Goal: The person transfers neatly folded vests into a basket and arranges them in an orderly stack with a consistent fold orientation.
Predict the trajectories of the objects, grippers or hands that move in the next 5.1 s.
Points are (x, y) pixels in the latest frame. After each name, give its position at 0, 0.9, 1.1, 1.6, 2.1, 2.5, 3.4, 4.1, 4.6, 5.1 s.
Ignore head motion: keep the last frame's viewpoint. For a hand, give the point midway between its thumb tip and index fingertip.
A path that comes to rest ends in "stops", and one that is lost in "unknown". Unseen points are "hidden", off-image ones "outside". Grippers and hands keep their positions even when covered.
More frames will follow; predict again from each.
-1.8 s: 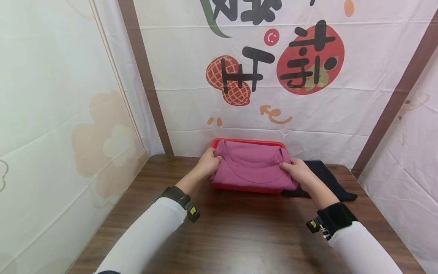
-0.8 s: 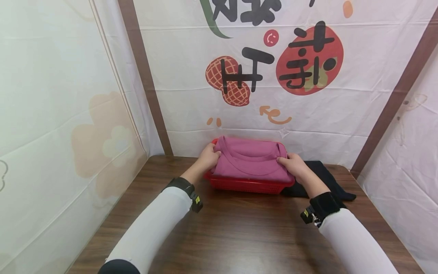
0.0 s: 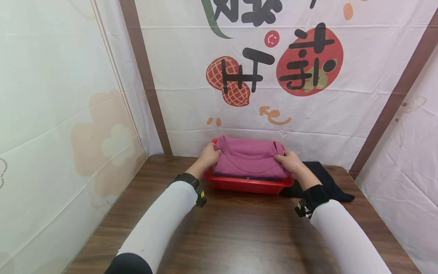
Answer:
folded pink vest: (250, 158) (249, 159) (249, 159) (248, 160) (247, 161) (247, 163) (246, 164) stops
left hand: (210, 149) (210, 150) (211, 151) (212, 152) (212, 152) (213, 153) (212, 155) stops
right hand: (266, 157) (265, 159) (265, 159) (264, 160) (263, 160) (262, 161) (261, 165) stops

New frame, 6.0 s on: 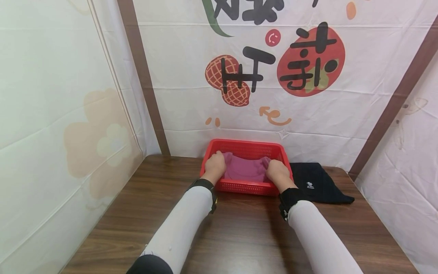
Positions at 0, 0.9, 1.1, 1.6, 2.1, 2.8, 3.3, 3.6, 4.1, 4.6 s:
left hand: (211, 159) (213, 160) (214, 159) (219, 155) (225, 165) (242, 189) (271, 212) (286, 220) (305, 216) (303, 207)
right hand: (259, 171) (259, 171) (259, 169) (257, 165) (252, 167) (255, 184) (272, 193) (294, 192) (314, 194) (315, 196)

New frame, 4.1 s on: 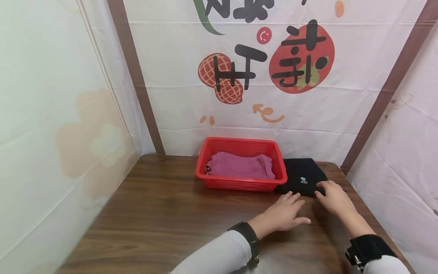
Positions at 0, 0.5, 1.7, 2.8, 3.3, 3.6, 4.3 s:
folded black vest with white logo: (305, 175) (305, 175) (306, 183) (310, 201) (312, 210) (311, 214) (304, 219)
left hand: (298, 211) (296, 202) (291, 207) (294, 236) (298, 252) (299, 262) (288, 267)
right hand: (307, 189) (308, 191) (316, 202) (327, 224) (332, 236) (332, 241) (324, 247)

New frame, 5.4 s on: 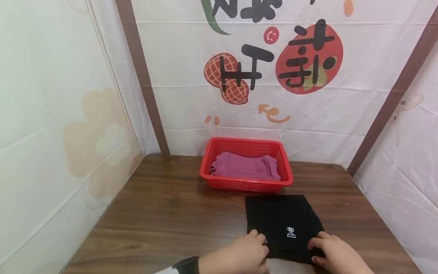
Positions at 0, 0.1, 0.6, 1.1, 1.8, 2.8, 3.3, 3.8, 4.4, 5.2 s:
folded black vest with white logo: (283, 225) (280, 225) (265, 225) (249, 224) (238, 223) (240, 225) (240, 225) (239, 225) (240, 226) (240, 219)
left hand: (257, 264) (254, 264) (236, 260) (218, 255) (206, 251) (199, 218) (204, 219) (206, 218) (203, 219) (204, 205)
right hand: (300, 256) (296, 256) (279, 257) (260, 254) (247, 253) (260, 216) (253, 220) (250, 220) (249, 216) (248, 207)

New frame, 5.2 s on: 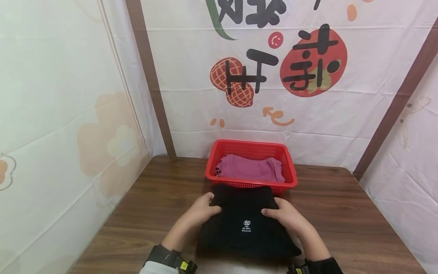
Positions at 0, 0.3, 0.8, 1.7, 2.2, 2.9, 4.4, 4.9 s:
folded black vest with white logo: (245, 219) (246, 217) (247, 216) (250, 205) (254, 195) (254, 184) (254, 165) (253, 162)
left hand: (209, 205) (208, 200) (213, 202) (211, 189) (215, 180) (215, 170) (217, 151) (217, 148)
right hand: (253, 208) (254, 206) (257, 203) (265, 191) (268, 184) (267, 173) (265, 156) (265, 152)

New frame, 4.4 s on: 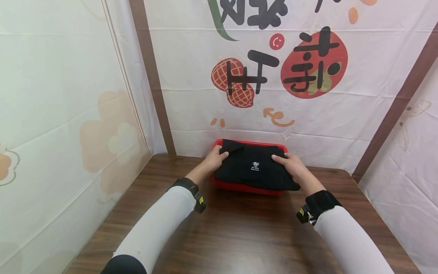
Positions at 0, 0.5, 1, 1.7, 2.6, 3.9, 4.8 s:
right hand: (265, 156) (265, 152) (262, 154) (262, 154) (258, 161) (261, 164) (262, 166)

